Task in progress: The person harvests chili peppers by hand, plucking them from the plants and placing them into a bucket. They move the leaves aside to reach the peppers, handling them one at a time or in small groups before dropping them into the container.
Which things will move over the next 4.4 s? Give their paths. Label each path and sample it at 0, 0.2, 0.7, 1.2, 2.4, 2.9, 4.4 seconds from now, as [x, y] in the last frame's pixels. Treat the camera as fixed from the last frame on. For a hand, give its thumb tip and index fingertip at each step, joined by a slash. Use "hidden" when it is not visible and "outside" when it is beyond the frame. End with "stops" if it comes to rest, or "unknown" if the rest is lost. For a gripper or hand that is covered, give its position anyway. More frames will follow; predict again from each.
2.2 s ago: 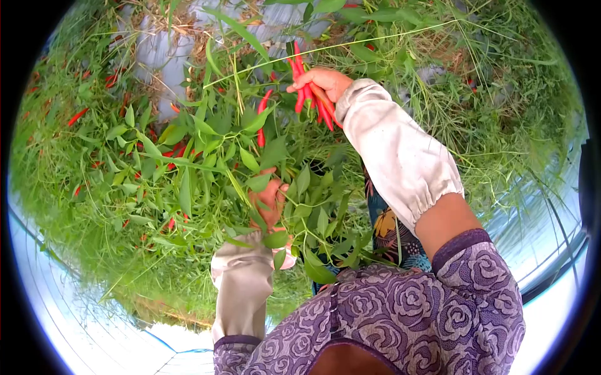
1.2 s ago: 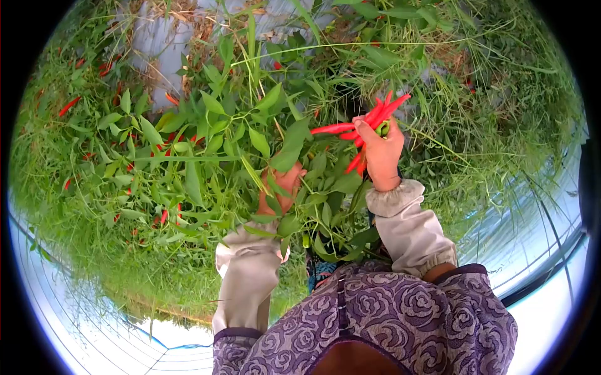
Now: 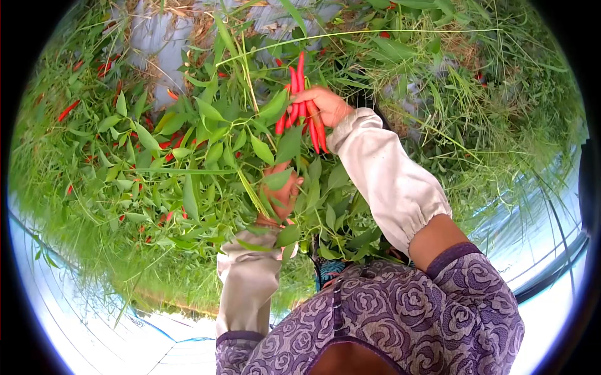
bunch of red chili peppers: [302, 106] [309, 109] [300, 200] [289, 178] [298, 173] [291, 170] [226, 315]
red chili pepper: hidden hidden hidden hidden [285, 88] [285, 110] [217, 307]
left hand: [297, 179]/[296, 172] [297, 179]/[296, 174] [289, 175]/[291, 159] [270, 196]/[282, 175] [270, 95]/[266, 89] [272, 108]/[275, 97] [224, 322]/[211, 298]
right hand: [292, 96]/[287, 94] [296, 100]/[294, 96] [288, 193]/[290, 178] [303, 186]/[281, 155] [295, 189]/[279, 161] [301, 183]/[296, 147] [208, 319]/[208, 307]

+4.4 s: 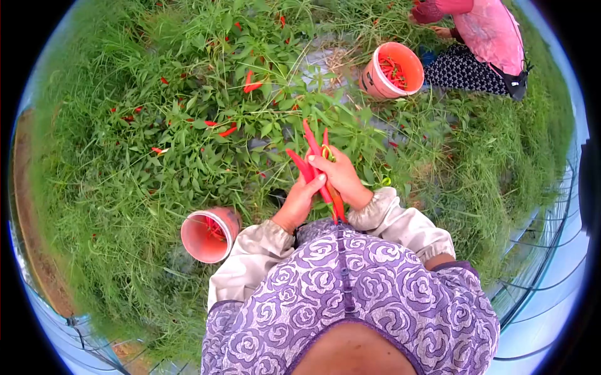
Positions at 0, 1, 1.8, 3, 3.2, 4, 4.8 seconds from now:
bunch of red chili peppers: [320, 171] [227, 240] hidden hidden hidden hidden hidden
left hand: [320, 170]/[317, 152] [215, 241]/[220, 228] [329, 186]/[329, 187] [385, 150]/[390, 150] [379, 147]/[385, 147] [372, 150]/[382, 147] [371, 153]/[380, 152]
right hand: [314, 153]/[314, 152] [286, 192]/[287, 185] [430, 170]/[426, 171] [394, 163]/[395, 157] [401, 168]/[398, 168] [377, 172]/[378, 172] [393, 179]/[394, 178]

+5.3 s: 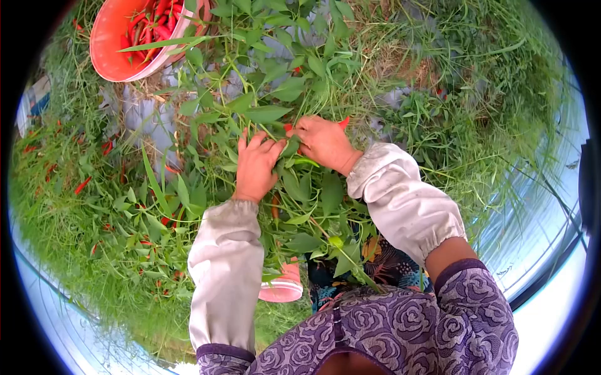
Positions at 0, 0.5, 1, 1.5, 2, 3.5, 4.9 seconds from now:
bunch of red chili peppers: [340, 126] [373, 139] [316, 103] [334, 101] [326, 125] [335, 58] hidden
left hand: [276, 161]/[285, 138] [276, 162]/[287, 136] [276, 164]/[282, 134] [293, 109]/[282, 112] [281, 80]/[287, 89] [254, 106]/[260, 116] [246, 119]/[254, 127]
right hand: [302, 142]/[293, 132] [327, 161]/[331, 152] [296, 70]/[296, 63] [304, 83]/[298, 78] [291, 102]/[291, 101] [314, 33]/[313, 29] [275, 55]/[275, 49]

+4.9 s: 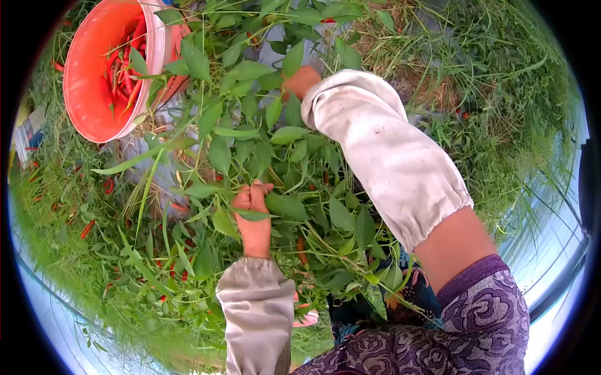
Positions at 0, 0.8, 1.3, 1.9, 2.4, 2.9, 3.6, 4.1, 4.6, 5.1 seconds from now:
bunch of red chili peppers: hidden [334, 117] [359, 61] [403, 60] [481, 319] outside outside outside outside [304, 374]
left hand: [256, 180]/[267, 187] [264, 179]/[273, 183] [264, 180]/[273, 184] [266, 176]/[274, 181] [382, 350]/[359, 323] outside outside outside outside outside/[294, 371]
right hand: [283, 87]/[284, 79] [301, 78]/[299, 79] [342, 26]/[343, 26] [383, 32]/[387, 33] [491, 282]/[484, 279] outside outside outside outside outside

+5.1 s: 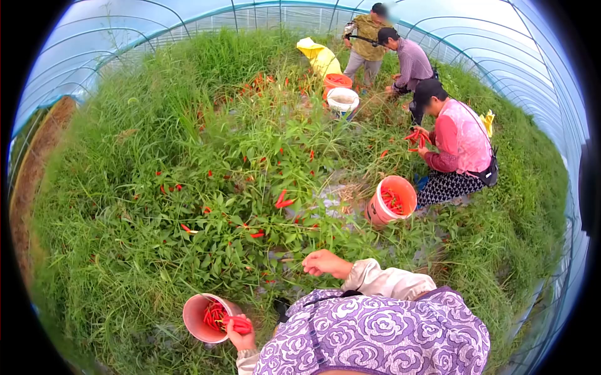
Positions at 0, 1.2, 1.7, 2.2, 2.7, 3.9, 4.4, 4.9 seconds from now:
bunch of red chili peppers: [239, 325] [208, 307] stops
small bunch of red chili peppers: hidden hidden hidden [249, 233] [249, 233] [249, 233] [293, 254] [293, 284]
left hand: [229, 318]/[233, 314] [221, 316]/[224, 315] [227, 302]/[230, 300] [250, 317]/[252, 317] [261, 327]/[262, 326] [288, 311]/[289, 309] [301, 264]/[300, 257] [310, 292]/[311, 294]
right hand: [305, 261]/[303, 264] [299, 275]/[298, 277] [314, 281]/[312, 282] [299, 294]/[298, 294] [307, 286]/[306, 288] [314, 245]/[316, 251] [305, 252]/[307, 256] [314, 247]/[315, 254]

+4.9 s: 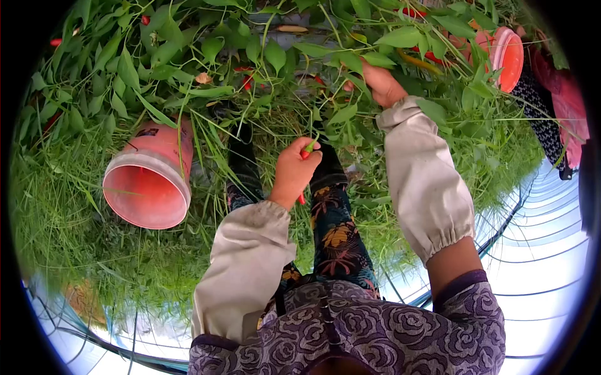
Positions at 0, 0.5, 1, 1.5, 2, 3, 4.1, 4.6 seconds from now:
small bunch of red chili peppers: [303, 173] [286, 163] [268, 152] [331, 185] [244, 213] [238, 183] hidden hidden
left hand: [316, 148]/[317, 147] [291, 124]/[294, 114] [319, 128]/[320, 110] [350, 146]/[339, 134] [234, 187]/[232, 178] [251, 167]/[249, 153] [303, 100]/[298, 92] [301, 103]/[295, 95]
right hand: [348, 54]/[342, 65] [352, 52]/[344, 61] [336, 53]/[333, 60] [338, 108]/[348, 90] [304, 119]/[302, 100] [287, 126]/[279, 127] [303, 128]/[299, 122] [284, 58]/[299, 64]

